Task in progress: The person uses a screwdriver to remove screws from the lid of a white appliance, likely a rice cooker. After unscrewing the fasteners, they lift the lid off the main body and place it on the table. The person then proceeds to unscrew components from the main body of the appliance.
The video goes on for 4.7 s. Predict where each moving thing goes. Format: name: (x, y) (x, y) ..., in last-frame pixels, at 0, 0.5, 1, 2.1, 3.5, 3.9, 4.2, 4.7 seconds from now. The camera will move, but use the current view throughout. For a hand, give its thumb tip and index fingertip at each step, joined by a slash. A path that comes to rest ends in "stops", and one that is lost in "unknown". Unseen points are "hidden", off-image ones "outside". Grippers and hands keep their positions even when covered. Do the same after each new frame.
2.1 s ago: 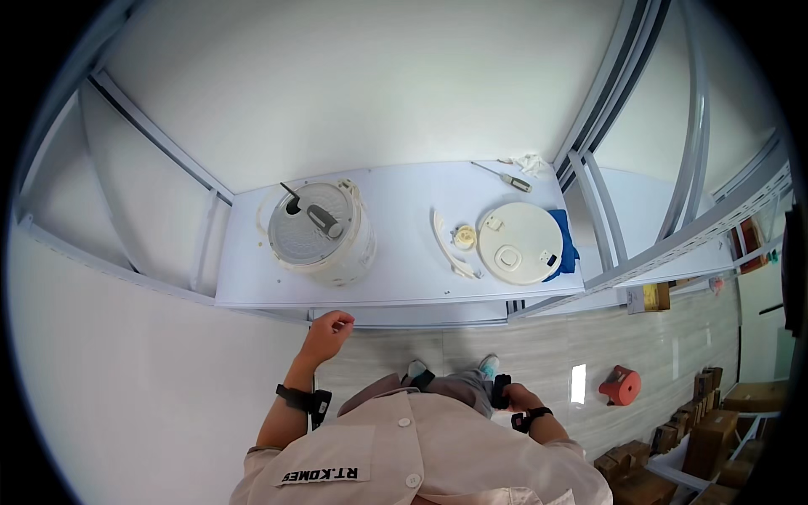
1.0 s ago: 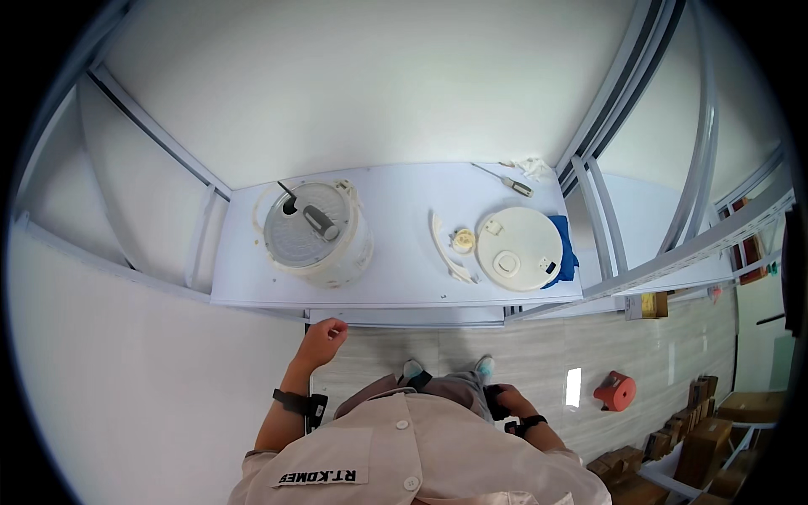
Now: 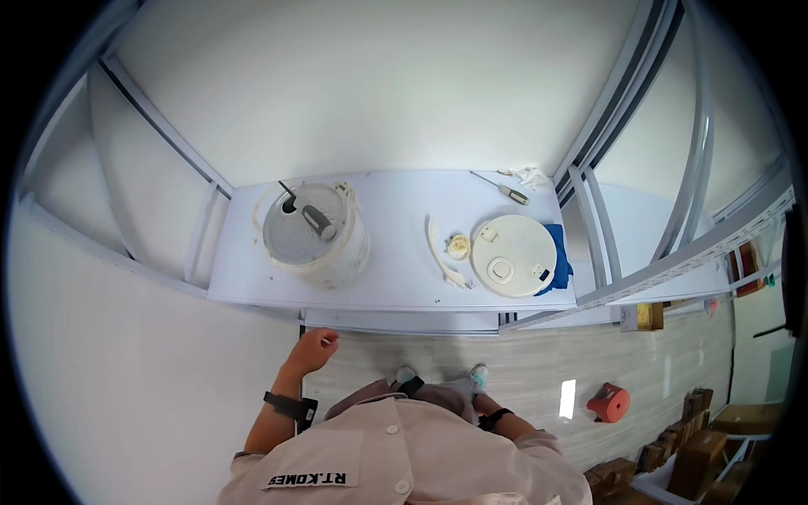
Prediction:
left hand: (336, 344)/(334, 339) (324, 347)/(322, 341) (320, 347)/(318, 340) (334, 337)/(333, 332) (362, 309)/(362, 303) (342, 296)/(342, 288) (317, 280)/(311, 273) (324, 263)/(323, 260)
right hand: (473, 402)/(474, 401) (472, 396)/(477, 399) (465, 398)/(468, 398) (502, 379)/(516, 374) unknown

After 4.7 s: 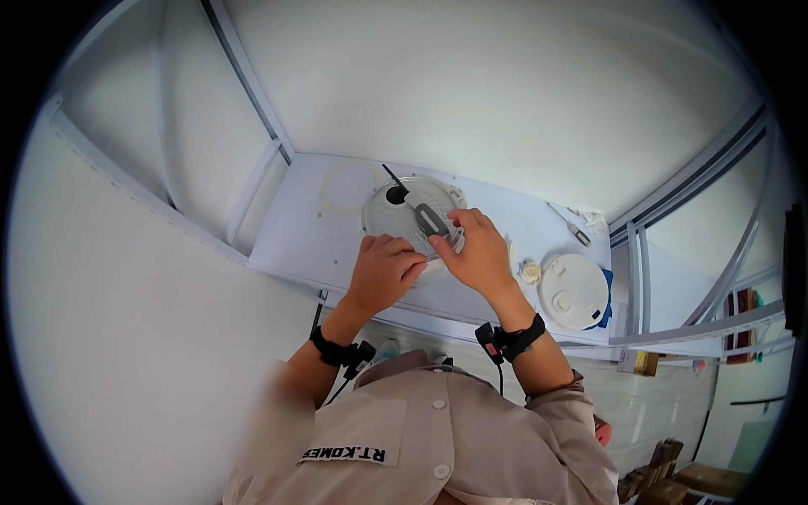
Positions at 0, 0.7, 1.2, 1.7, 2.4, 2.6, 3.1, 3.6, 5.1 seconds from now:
large gray-handled screwdriver: (422, 212) (474, 211) (490, 262) (469, 260) (460, 254) (452, 251) (456, 244) (456, 241) (451, 237)
right hand: (435, 240)/(450, 219) (485, 228)/(498, 212) (525, 288)/(540, 262) (484, 279)/(509, 255) (452, 271)/(491, 245) (422, 267)/(474, 237) (429, 253)/(479, 227) (430, 254)/(478, 226) (448, 256)/(462, 206)

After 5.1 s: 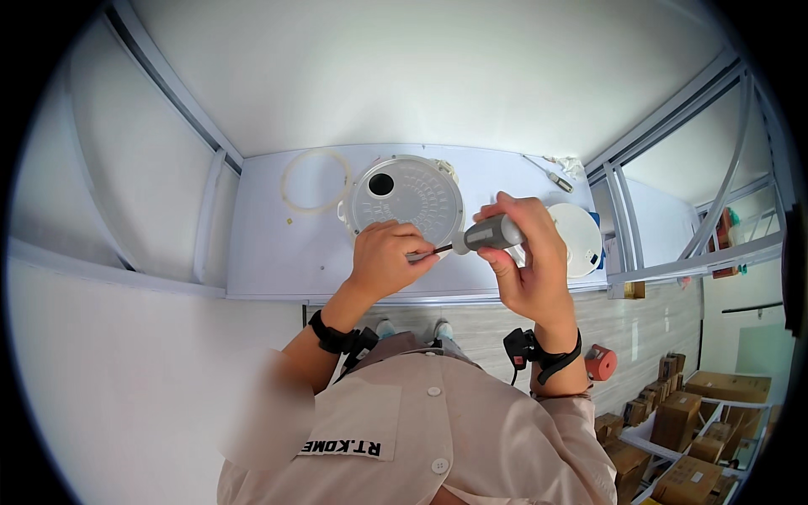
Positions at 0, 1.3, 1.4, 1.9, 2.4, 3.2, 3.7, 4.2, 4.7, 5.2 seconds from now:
right hand: (476, 254)/(488, 199) (471, 244)/(482, 207) (470, 248)/(480, 211) (471, 251)/(482, 209) (462, 250)/(473, 209) (466, 266)/(480, 212) (470, 255)/(478, 212) (476, 250)/(482, 213) (471, 251)/(496, 195) (481, 255)/(488, 209)

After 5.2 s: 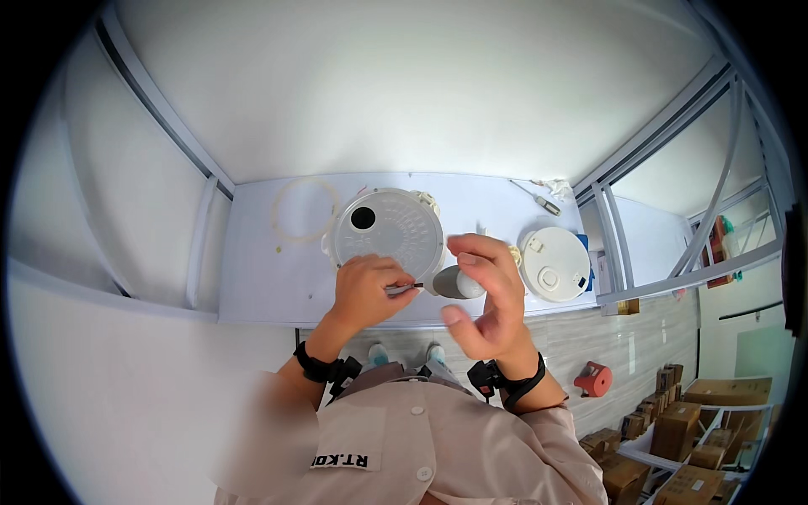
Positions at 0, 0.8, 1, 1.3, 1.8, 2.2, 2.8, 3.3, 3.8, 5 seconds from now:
large gray-handled screwdriver: (448, 283) (448, 272) (454, 257) (452, 261) (490, 252) (519, 245) (527, 245) (477, 263) (460, 262) (460, 259)
left hand: (413, 288)/(405, 285) (411, 287)/(405, 286) (412, 286)/(404, 287) (412, 286)/(403, 286) (409, 278)/(404, 274) (419, 282)/(414, 266) (422, 281)/(427, 267) (393, 290)/(395, 279) (411, 283)/(410, 276) (413, 283)/(410, 279)
right hand: (456, 294)/(459, 251) (431, 293)/(458, 227) (442, 279)/(471, 214) (448, 282)/(466, 212) (485, 270)/(520, 208) (514, 259)/(558, 209) (523, 258)/(569, 212) (474, 278)/(508, 221) (456, 276)/(480, 222) (437, 282)/(495, 234)

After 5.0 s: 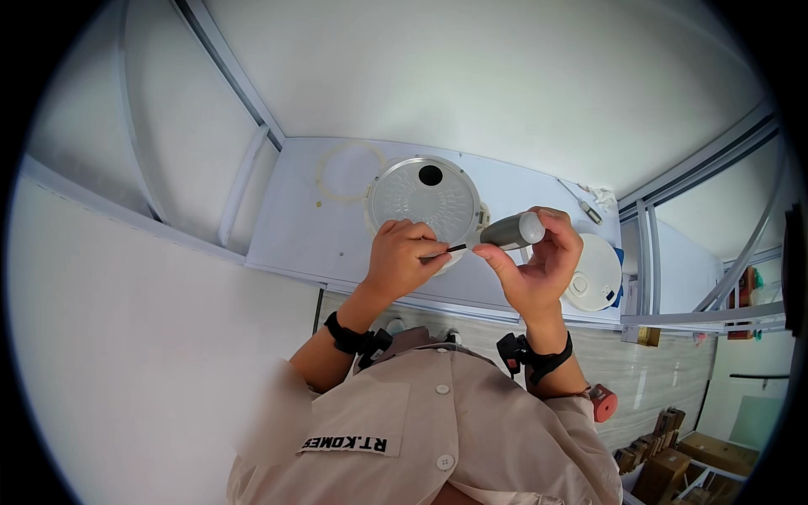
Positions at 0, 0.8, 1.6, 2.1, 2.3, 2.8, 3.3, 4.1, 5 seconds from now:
large gray-handled screwdriver: (497, 234) (486, 233) (478, 237) (478, 234) (479, 233) (485, 230) (474, 236) (484, 241) (484, 239)
right hand: (471, 253)/(535, 215) (479, 250)/(505, 204) (482, 242)/(492, 202) (493, 243)/(493, 205) (491, 241)/(493, 203) (491, 238)/(498, 197) (472, 254)/(490, 208) (483, 258)/(502, 218) (485, 248)/(507, 206)

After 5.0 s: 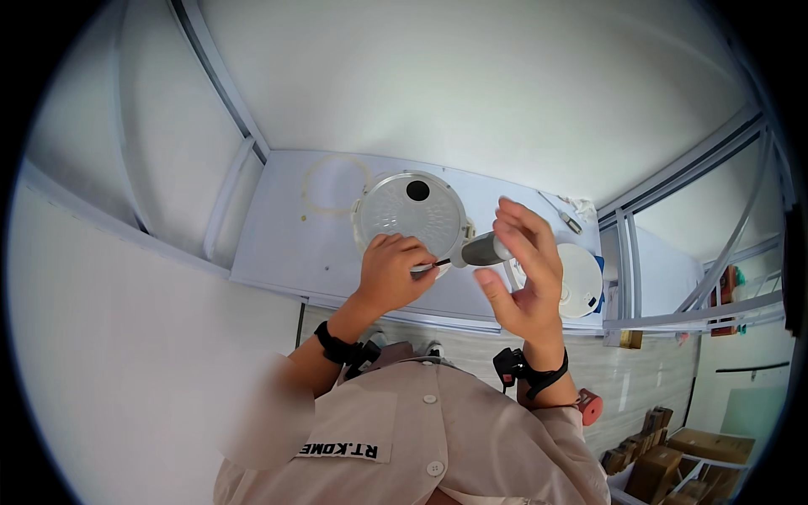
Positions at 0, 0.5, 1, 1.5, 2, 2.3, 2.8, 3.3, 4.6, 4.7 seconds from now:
large gray-handled screwdriver: (476, 252) (483, 249) (477, 252) (484, 240) (496, 239) (520, 241) (547, 249) (557, 251) (503, 245) (501, 244)
left hand: (433, 270)/(429, 266) (431, 269)/(430, 265) (432, 271)/(429, 266) (434, 270)/(430, 264) (434, 267)/(424, 265) (434, 260)/(424, 260) (438, 269)/(433, 255) (451, 255)/(450, 244) (443, 283)/(438, 270) (442, 286)/(440, 269)
right hand: (476, 261)/(498, 221) (490, 256)/(501, 216) (473, 268)/(483, 222) (482, 255)/(503, 199) (501, 256)/(534, 194) (520, 255)/(559, 197) (544, 261)/(583, 211) (552, 261)/(585, 213) (491, 260)/(516, 211) (488, 259)/(513, 212)

